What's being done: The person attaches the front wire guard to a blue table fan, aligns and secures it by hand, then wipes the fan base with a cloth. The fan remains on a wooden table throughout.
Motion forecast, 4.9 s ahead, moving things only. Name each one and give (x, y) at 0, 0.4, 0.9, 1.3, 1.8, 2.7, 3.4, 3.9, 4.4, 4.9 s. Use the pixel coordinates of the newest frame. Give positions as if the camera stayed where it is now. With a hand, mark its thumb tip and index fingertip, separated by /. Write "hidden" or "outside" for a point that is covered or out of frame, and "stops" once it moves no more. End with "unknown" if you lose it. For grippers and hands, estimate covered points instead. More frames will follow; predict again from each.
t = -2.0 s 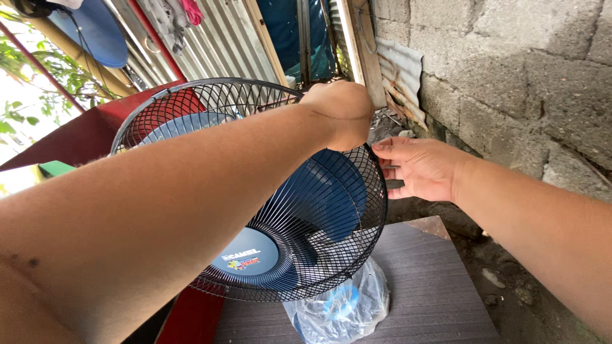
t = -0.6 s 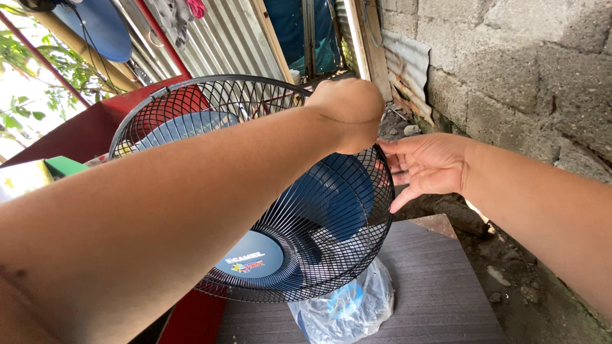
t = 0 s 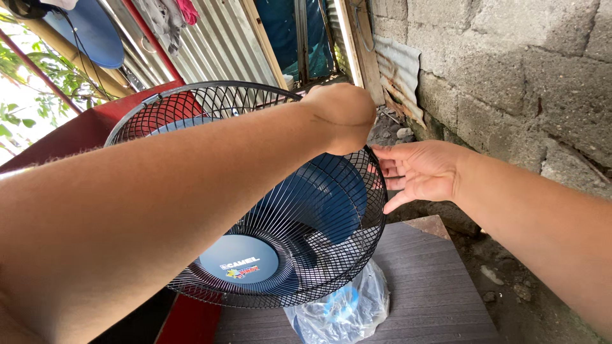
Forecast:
black wire front fan guard: (263, 210) (266, 212) (254, 214) (255, 216) (260, 218) (228, 213) (236, 208) (237, 204) (242, 199) (242, 195)
blue table fan: (285, 220) (285, 220) (285, 220) (285, 220) (262, 228) (213, 223) (231, 215) stops
left hand: (344, 134)/(351, 133) (356, 139)/(357, 135) (299, 110)/(260, 72) (274, 112)/(247, 77) (278, 124)/(240, 78) (127, 130)/(116, 120) (135, 211)/(157, 207) (138, 217)/(154, 212) (146, 227)/(161, 225) (142, 232)/(156, 230)
right hand: (376, 149)/(368, 159) (373, 148)/(366, 164) (369, 150)/(369, 150) (363, 141)/(364, 134) (315, 102)/(313, 99) (206, 152)/(212, 77) (205, 143)/(201, 80) (212, 117)/(212, 74) (235, 88)/(241, 64) (263, 80)/(255, 60)

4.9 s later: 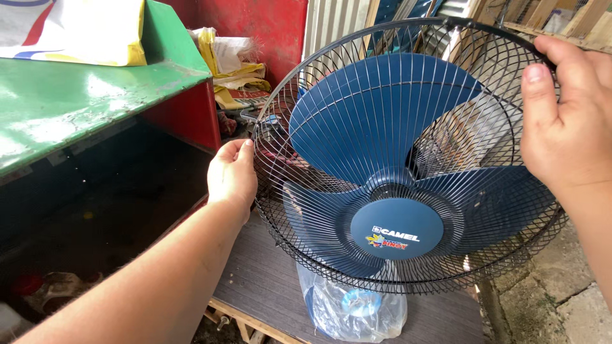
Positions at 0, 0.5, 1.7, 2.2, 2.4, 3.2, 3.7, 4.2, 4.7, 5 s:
black wire front fan guard: (404, 177) (407, 174) (407, 164) (401, 176) (402, 192) (394, 199) (375, 207) (381, 190) (387, 182) (388, 182)
blue table fan: (390, 186) (394, 186) (396, 175) (392, 185) (386, 192) (373, 209) (356, 214) (359, 207) (366, 200) (366, 200)
left hand: (250, 143)/(255, 147) (246, 147)/(251, 151) (227, 152)/(229, 154) (239, 156)/(235, 163) (247, 160)/(242, 165) (241, 170)/(248, 170) (247, 165)/(251, 172) (257, 161)/(257, 173) stops
right hand: (542, 91)/(548, 66) (538, 86)/(536, 65) (445, 73)/(452, 30) (389, 99)/(408, 37) (356, 120)/(363, 69) (305, 138)/(309, 89) (274, 152)/(263, 121) (259, 144)/(242, 120) (253, 146)/(244, 133) (253, 146)/(248, 145)

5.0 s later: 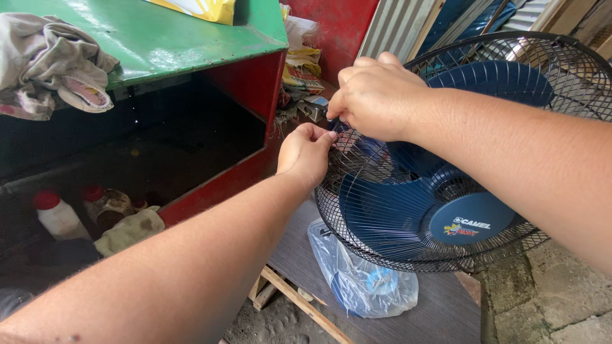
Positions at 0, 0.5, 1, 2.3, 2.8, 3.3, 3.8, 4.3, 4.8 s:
black wire front fan guard: (461, 175) (462, 176) (465, 175) (465, 177) (465, 175) (468, 174) (472, 176) stops
blue table fan: (440, 185) (441, 186) (442, 184) (445, 185) (443, 184) (446, 182) (451, 183) (453, 186) (455, 182)
left hand: (333, 133)/(331, 144) (332, 134)/(328, 144) (331, 131)/(327, 141) (331, 131)/(327, 142) (331, 130)/(327, 142) (333, 132)/(328, 143) (333, 132)/(328, 142) (333, 134)/(329, 144) (326, 144)/(328, 144)
right hand: (342, 117)/(333, 115) (339, 141)/(325, 115) (374, 185)/(327, 114) (371, 189)/(333, 123) (370, 186)/(333, 120) (369, 184)/(340, 127) (366, 184)/(333, 117) (364, 183)/(340, 124) (365, 159)/(356, 96)

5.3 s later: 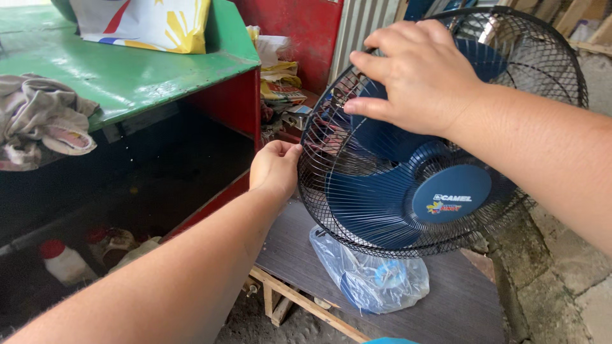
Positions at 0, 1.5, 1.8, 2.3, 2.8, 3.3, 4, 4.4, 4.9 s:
black wire front fan guard: (445, 155) (440, 154) (438, 158) (426, 160) (431, 162) (431, 167) (431, 162) stops
blue table fan: (428, 164) (423, 165) (425, 168) (416, 167) (421, 167) (421, 169) (425, 166) stops
left hand: (299, 145)/(300, 154) (282, 167)/(287, 174) (282, 184)/(294, 201) (291, 198)/(308, 209) (295, 203)/(310, 213) (293, 215)/(304, 223) (298, 223)/(312, 226) (305, 230)/(313, 225) (305, 231)/(317, 223)
right hand: (352, 112)/(357, 57) (367, 258)/(359, 206) (352, 274)/(337, 234) (353, 245)/(339, 250) (361, 245)/(342, 247) (358, 246)/(338, 249) (359, 248)/(348, 255) (359, 249)/(346, 258) (355, 249)/(343, 258)

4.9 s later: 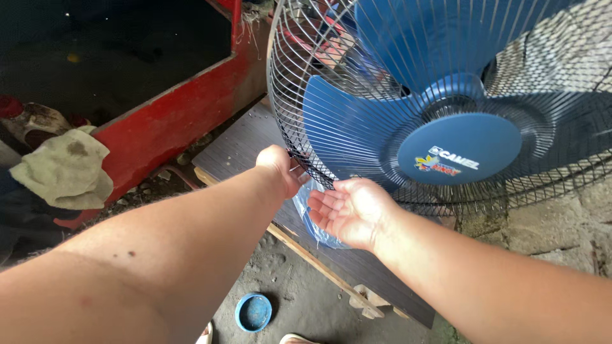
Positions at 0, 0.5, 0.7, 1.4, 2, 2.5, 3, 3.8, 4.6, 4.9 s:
black wire front fan guard: (454, 96) (454, 99) (452, 98) (458, 114) (447, 121) (454, 118) (453, 124) (455, 124) (431, 122) (455, 128)
blue table fan: (447, 97) (444, 98) (443, 97) (441, 114) (437, 128) (439, 127) (437, 127) (438, 123) (423, 118) (441, 122)
left hand: (286, 153)/(301, 148) (288, 158)/(296, 149) (287, 160)/(296, 149) (287, 146)/(293, 148) (285, 129)/(290, 139) (281, 131)/(283, 140) (285, 132)/(291, 132) (282, 105)/(291, 118) (279, 103)/(285, 115) (285, 118)/(293, 123)
right hand: (335, 183)/(320, 191) (332, 183)/(317, 188) (330, 186)/(314, 190) (338, 194)/(326, 200) (349, 199)/(334, 208) (345, 200)/(334, 210) (341, 199)/(328, 207) (341, 195)/(326, 202) (336, 211)/(322, 215) (342, 207)/(326, 210)

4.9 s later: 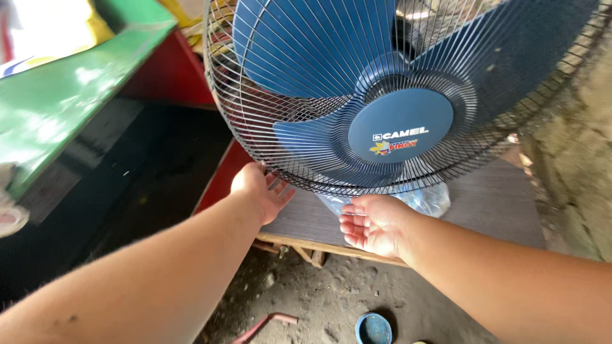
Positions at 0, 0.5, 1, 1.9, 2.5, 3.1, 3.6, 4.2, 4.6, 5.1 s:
black wire front fan guard: (402, 81) (406, 81) (400, 78) (394, 72) (419, 87) (414, 104) (413, 108) (407, 107) (406, 108) (403, 110)
blue table fan: (387, 84) (398, 91) (396, 90) (392, 85) (405, 95) (400, 101) (399, 104) (396, 102) (395, 104) (392, 106)
left hand: (262, 165)/(273, 163) (271, 170)/(276, 162) (272, 173)/(279, 166) (266, 175)/(277, 167) (274, 170)/(288, 171) (274, 179)/(283, 179) (273, 180)/(277, 182) (275, 180)/(281, 176) (287, 191)/(272, 162) (303, 176)/(259, 148)
right hand: (353, 203)/(343, 213) (343, 215)/(331, 222) (348, 216)/(337, 220) (348, 210)/(337, 214) (342, 210)/(325, 213) (343, 197)/(310, 190) (374, 200)/(339, 185) (394, 203)/(349, 178) (393, 205)/(350, 175) (391, 206)/(347, 172)

